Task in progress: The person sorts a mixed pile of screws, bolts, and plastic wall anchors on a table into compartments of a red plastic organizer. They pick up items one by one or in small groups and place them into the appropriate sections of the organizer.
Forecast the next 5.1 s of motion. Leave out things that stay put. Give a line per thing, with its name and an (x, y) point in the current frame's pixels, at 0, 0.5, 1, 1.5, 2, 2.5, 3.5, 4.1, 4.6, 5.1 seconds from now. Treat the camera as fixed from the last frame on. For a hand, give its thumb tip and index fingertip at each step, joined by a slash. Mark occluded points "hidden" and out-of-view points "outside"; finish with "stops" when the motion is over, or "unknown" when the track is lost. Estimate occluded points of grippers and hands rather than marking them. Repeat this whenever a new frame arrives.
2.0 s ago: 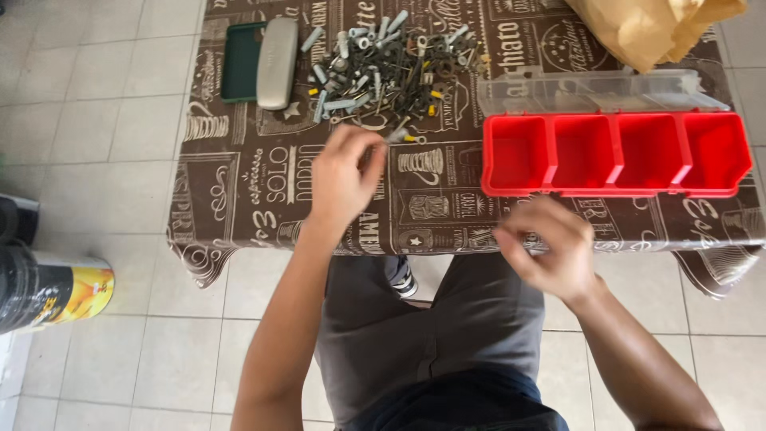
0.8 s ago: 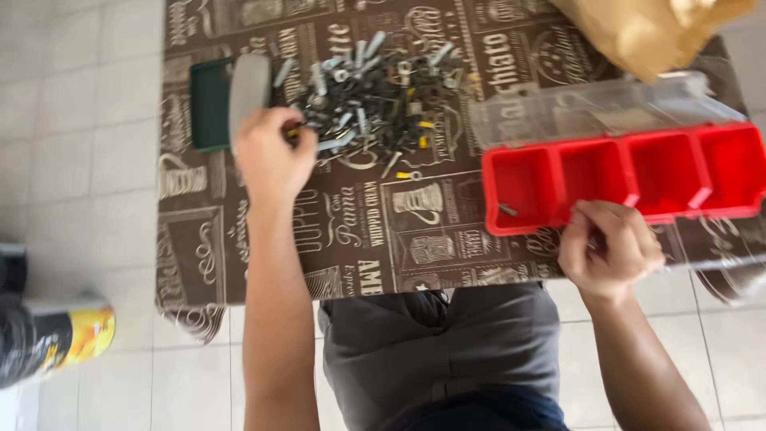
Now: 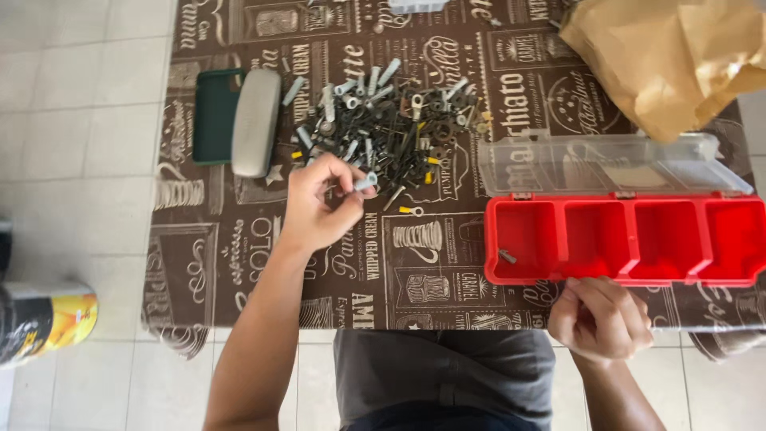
large gray wall anchor: (365, 181) (459, 246) (547, 252) (513, 254) stops
small gray wall anchor: hidden hidden hidden hidden (385, 154) (492, 246) (514, 271) stops
small gray wall anchor: hidden hidden hidden hidden hidden hidden hidden (428, 210) (494, 259) hidden
left hand: (357, 192)/(348, 194) (450, 248)/(458, 243) (436, 197)/(437, 197) (374, 154)/(370, 134) (378, 157)/(376, 154) (477, 248)/(486, 251) (364, 150)/(360, 134) (416, 209)/(420, 210) (445, 243)/(449, 240) (414, 217)/(418, 204)
right hand: (585, 285)/(573, 285) (567, 282)/(568, 276) (552, 250)/(559, 243) (577, 248)/(570, 245) (579, 250)/(571, 248) (512, 262)/(515, 252) (551, 244)/(546, 245) (525, 260)/(536, 252) (502, 275)/(509, 270) (540, 251)/(544, 252)

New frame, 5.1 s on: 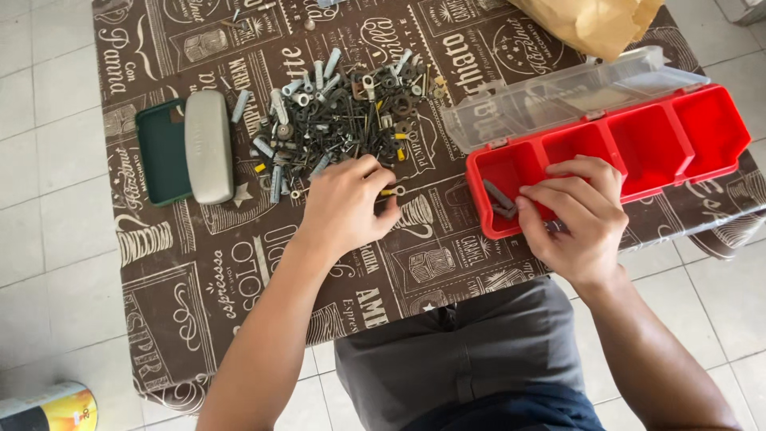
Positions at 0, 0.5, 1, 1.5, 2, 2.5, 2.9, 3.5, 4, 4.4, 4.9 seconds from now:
red plastic organizer with clear lid: (608, 158) (608, 158) (604, 156) (569, 165) (575, 168) stops
yellow ring terminal: (390, 192) (400, 184) (410, 176) (407, 160) (446, 213) (662, 159) hidden hidden hidden hidden hidden
left hand: (390, 199)/(390, 185) (391, 191)/(392, 191) (397, 181)/(406, 181) (396, 164)/(402, 165) (435, 206)/(446, 211) (460, 236)/(443, 162) (440, 214)/(425, 159) (371, 163)/(358, 144) (375, 149)/(370, 154) (373, 148)/(377, 156) (435, 247)/(438, 243)
right hand: (520, 192)/(524, 192) (501, 213)/(508, 198) (493, 220)/(497, 220) (451, 229)/(454, 230) (445, 216)/(445, 209) (667, 168)/(676, 171) (670, 175)/(676, 173) (601, 199)/(591, 200) (567, 201)/(560, 205) (548, 207)/(543, 212) (480, 229)/(490, 207)

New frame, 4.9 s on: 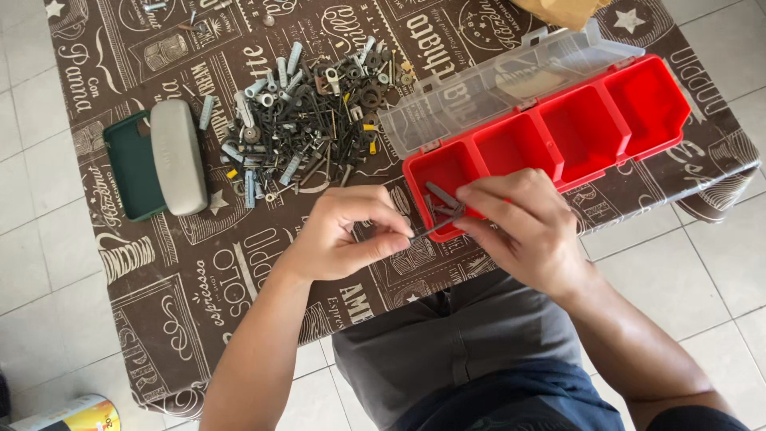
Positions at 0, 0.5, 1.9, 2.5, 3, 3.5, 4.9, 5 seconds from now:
long black screw: (433, 229) (511, 167) (507, 162) stops
left hand: (409, 242)/(411, 238) (365, 172)/(374, 176) (346, 141)/(345, 140) (344, 149)/(333, 142) (345, 121)/(340, 118) (365, 109)/(364, 109) (326, 148)/(315, 141) (335, 148)/(324, 140)
right hand: (454, 220)/(462, 196) (534, 171)/(534, 169) (529, 175)/(530, 172) (520, 182)/(522, 179) (527, 182)/(525, 180) (525, 186)/(526, 183) (518, 148)/(517, 158) (512, 156)/(509, 156)

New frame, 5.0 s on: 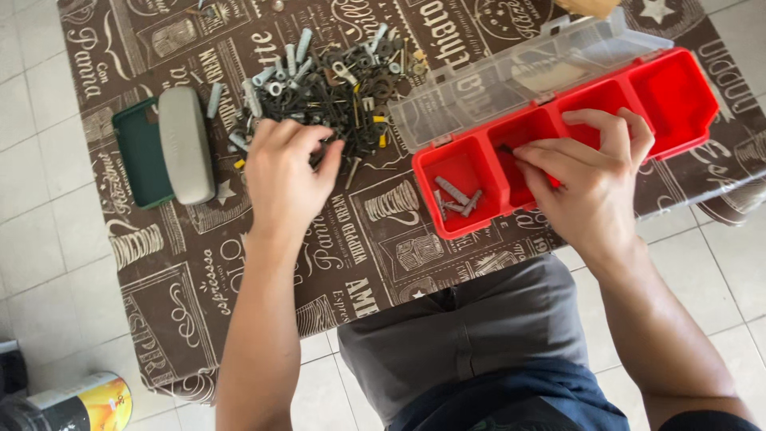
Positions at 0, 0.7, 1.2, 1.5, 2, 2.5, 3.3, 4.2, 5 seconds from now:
long black screw: hidden hidden (442, 207) (446, 212) (478, 202) (561, 188) (463, 218) (511, 204) (515, 163)
left hand: (341, 138)/(330, 131) (321, 121)/(322, 119) (414, 213)/(421, 196) (427, 216)/(438, 199) (424, 199)/(432, 182) (417, 177)/(421, 169) (438, 214)/(445, 210) (421, 196)/(428, 182) (344, 136)/(337, 129)
right hand: (524, 150)/(521, 150) (532, 171)/(538, 165) (465, 211)/(468, 204) (467, 226)/(470, 213) (493, 214)/(496, 210) (552, 190)/(566, 190) (481, 234)/(491, 222) (518, 209)/(533, 199) (538, 184)/(539, 174)

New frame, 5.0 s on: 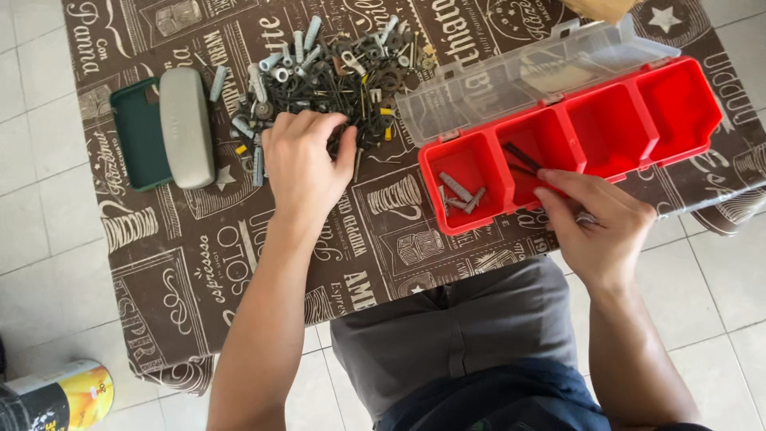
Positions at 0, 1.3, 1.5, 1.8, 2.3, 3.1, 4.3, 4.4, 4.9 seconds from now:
long black screw: hidden (436, 158) (445, 180) (526, 170) (514, 170) stops
long black screw: hidden hidden hidden hidden hidden hidden (372, 114) (377, 119) (428, 147)
left hand: (350, 127)/(343, 120) (402, 154)/(409, 157) (425, 176)/(429, 177) (416, 163)/(419, 162) (379, 130)/(380, 133) (342, 135)/(336, 117) (353, 121)/(359, 114) (359, 126)/(364, 118) (397, 145)/(407, 153)
right hand: (543, 185)/(545, 176) (490, 179)/(497, 167) (467, 187)/(465, 182) (531, 184)/(534, 182) (571, 193)/(571, 204) (545, 202)/(559, 227) (547, 199)/(562, 228) (549, 200)/(562, 230) (541, 215)/(554, 208)

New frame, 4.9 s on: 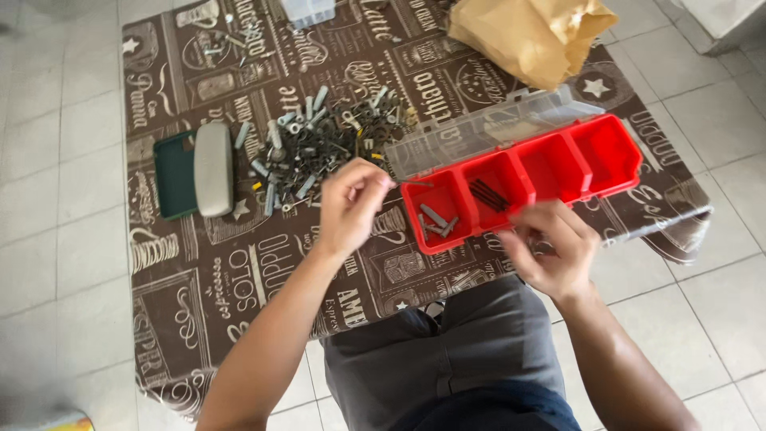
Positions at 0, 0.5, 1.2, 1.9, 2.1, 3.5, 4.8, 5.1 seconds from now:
long black screw: (414, 183) (473, 194) (488, 195) stops
long black screw: hidden hidden hidden (367, 150) (385, 175) (484, 191) stops
gray metal bolt: (352, 197) (352, 197) (352, 197) hidden hidden (351, 195) (435, 216) (448, 216)
left hand: (386, 178)/(394, 184) (458, 188)/(464, 196) (340, 146)/(334, 158) (359, 152)/(361, 151) (376, 172)/(380, 176) (352, 218)/(357, 183) (431, 207)/(439, 202) (440, 213)/(445, 211)
right hand: (500, 229)/(511, 224) (495, 196)/(498, 193) (531, 200)/(530, 201) (533, 208)/(531, 207) (509, 217)/(511, 213) (505, 191)/(502, 196) (449, 229)/(461, 206) (451, 219)/(454, 212)

